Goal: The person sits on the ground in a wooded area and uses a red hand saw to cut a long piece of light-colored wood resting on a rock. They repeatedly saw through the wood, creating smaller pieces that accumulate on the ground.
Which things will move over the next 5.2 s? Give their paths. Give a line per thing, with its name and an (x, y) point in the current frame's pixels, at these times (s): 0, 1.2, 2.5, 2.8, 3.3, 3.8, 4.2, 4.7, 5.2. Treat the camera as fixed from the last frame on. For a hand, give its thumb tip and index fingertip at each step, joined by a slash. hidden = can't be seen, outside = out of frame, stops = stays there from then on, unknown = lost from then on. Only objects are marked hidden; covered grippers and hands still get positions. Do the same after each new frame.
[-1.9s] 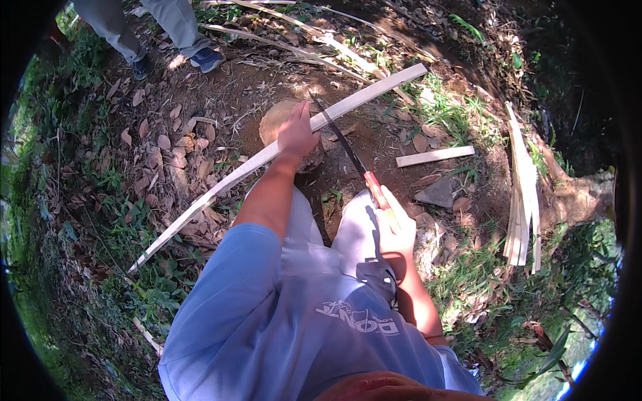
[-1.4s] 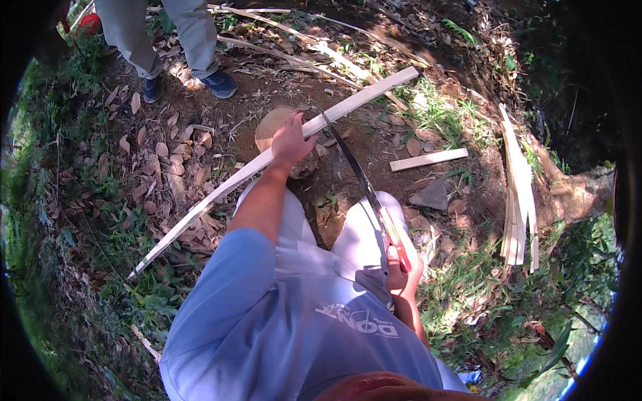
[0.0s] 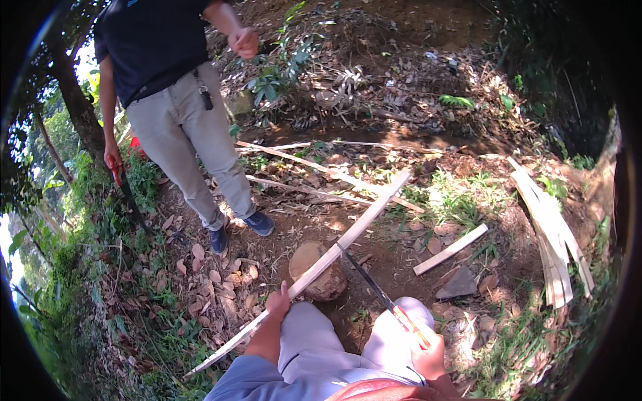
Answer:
red-handled hand saw: (387, 303) (393, 301) (336, 237) (335, 236) (330, 235) (326, 238) (328, 237) (330, 238) (346, 256)
long light-colored wood strip: (309, 277) (334, 252) (307, 285) stops
left hand: (284, 283)/(285, 298) (340, 252)/(328, 250) (342, 260)/(340, 260) (344, 262)/(342, 261) stops
right hand: (410, 338)/(410, 323) (402, 335)/(406, 313) (350, 252)/(351, 239) (347, 248)/(349, 235) (342, 246)/(343, 235) (338, 248)/(338, 234) (337, 242)/(335, 230) (340, 250)/(336, 238) (359, 274)/(356, 260)

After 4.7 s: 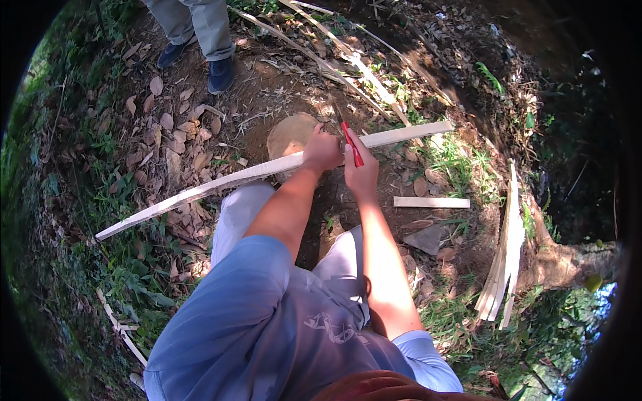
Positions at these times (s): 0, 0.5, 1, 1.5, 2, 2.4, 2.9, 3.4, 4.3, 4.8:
red-handled hand saw: (343, 124) (354, 156) (373, 201) (347, 127) (364, 187) (364, 186) (348, 138) (357, 175) (348, 130) (358, 156)
long light-colored wood strip: (278, 165) (281, 162) (283, 163) (282, 162) (282, 163) (281, 163) (276, 165) (265, 166) (267, 168) (272, 165)
right hand: (348, 145)/(350, 129) (360, 185)/(363, 166) (385, 245)/(386, 226) (357, 150)/(360, 133) (372, 223)/(376, 206) (369, 226)/(374, 206) (349, 161)/(352, 143) (365, 217)/(368, 198) (356, 157)/(358, 140) (363, 188)/(369, 171)

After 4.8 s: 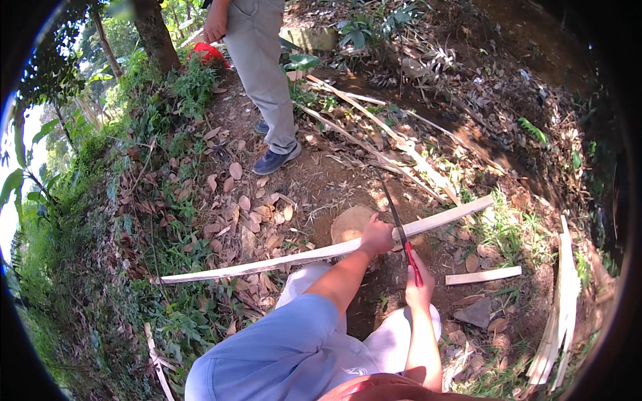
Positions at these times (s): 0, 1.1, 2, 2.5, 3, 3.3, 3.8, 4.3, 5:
red-handled hand saw: (404, 239) (397, 222) (394, 216) (416, 286) (396, 221) (399, 227) (416, 283) (395, 221) (401, 242)
right hand: (410, 267)/(414, 252) (404, 241)/(409, 229) (401, 234)/(403, 221) (424, 324)/(430, 306) (405, 243)/(408, 229) (407, 249)/(411, 233) (424, 320)/(431, 301) (403, 244)/(406, 230) (410, 268)/(414, 253)

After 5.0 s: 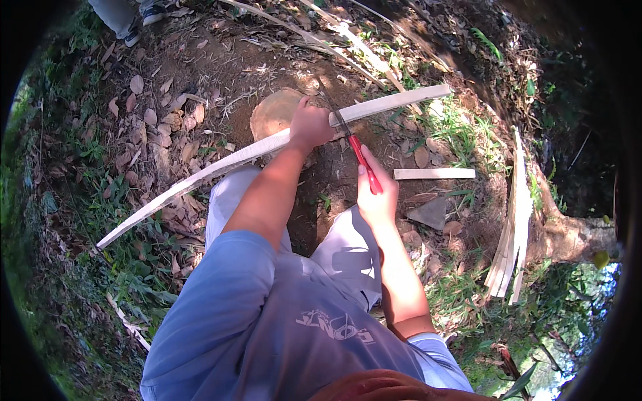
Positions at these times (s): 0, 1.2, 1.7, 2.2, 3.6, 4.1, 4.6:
red-handled hand saw: (348, 134) (340, 107) (371, 193) (343, 115) (327, 90) (362, 172) (351, 133)
long light-colored wood strip: (269, 144) (271, 141) (269, 144) (269, 143) (265, 145) (259, 149) (256, 149)
right hand: (362, 168)/(365, 149) (350, 133)/(352, 116) (387, 241)/(390, 227) (355, 142)/(358, 125) (334, 111)/(336, 95) (374, 215)/(379, 194) (360, 163)/(365, 142)

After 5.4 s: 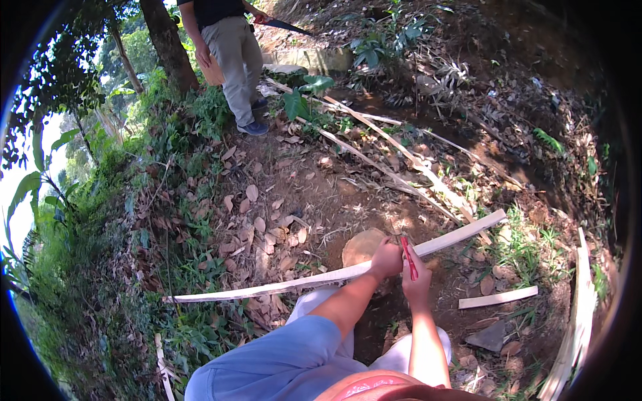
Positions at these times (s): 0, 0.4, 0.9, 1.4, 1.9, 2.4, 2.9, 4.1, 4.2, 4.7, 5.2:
red-handled hand saw: (404, 241) (404, 241) (404, 240) (406, 235) (405, 235) (407, 241) (419, 307) (423, 309) (420, 281) (409, 244) (418, 284)
long light-colored wood strip: (345, 274) (342, 274) (344, 273) (367, 260) (369, 257) (361, 260) (359, 267) (358, 269) (360, 269) (357, 265) (355, 268)
right hand: (407, 261)/(410, 246) (408, 263)/(411, 248) (408, 263)/(410, 248) (406, 263)/(411, 246) (403, 262)/(409, 245) (407, 267)/(413, 251) (417, 356)/(421, 340) (426, 350)/(433, 331) (423, 311)/(428, 293) (414, 263)/(417, 251) (421, 314)/(426, 298)

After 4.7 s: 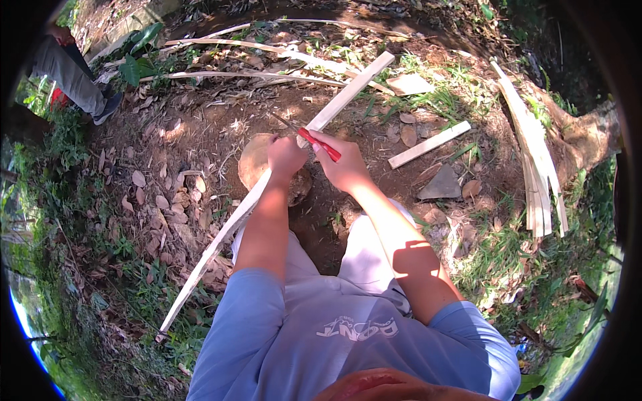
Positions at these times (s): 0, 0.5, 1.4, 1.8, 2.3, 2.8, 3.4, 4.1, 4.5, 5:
red-handled hand saw: (299, 131) (333, 167) (306, 138) (367, 203) (291, 124) (371, 197) (416, 202) (326, 148) (293, 122) (299, 127)
right hand: (315, 148)/(313, 135) (355, 197)/(352, 178) (333, 163)/(330, 145) (406, 248)/(402, 228) (305, 141)/(302, 126) (408, 254)/(407, 234) (440, 277)/(445, 255) (353, 175)/(352, 150) (312, 130)/(309, 116) (321, 141)/(317, 126)

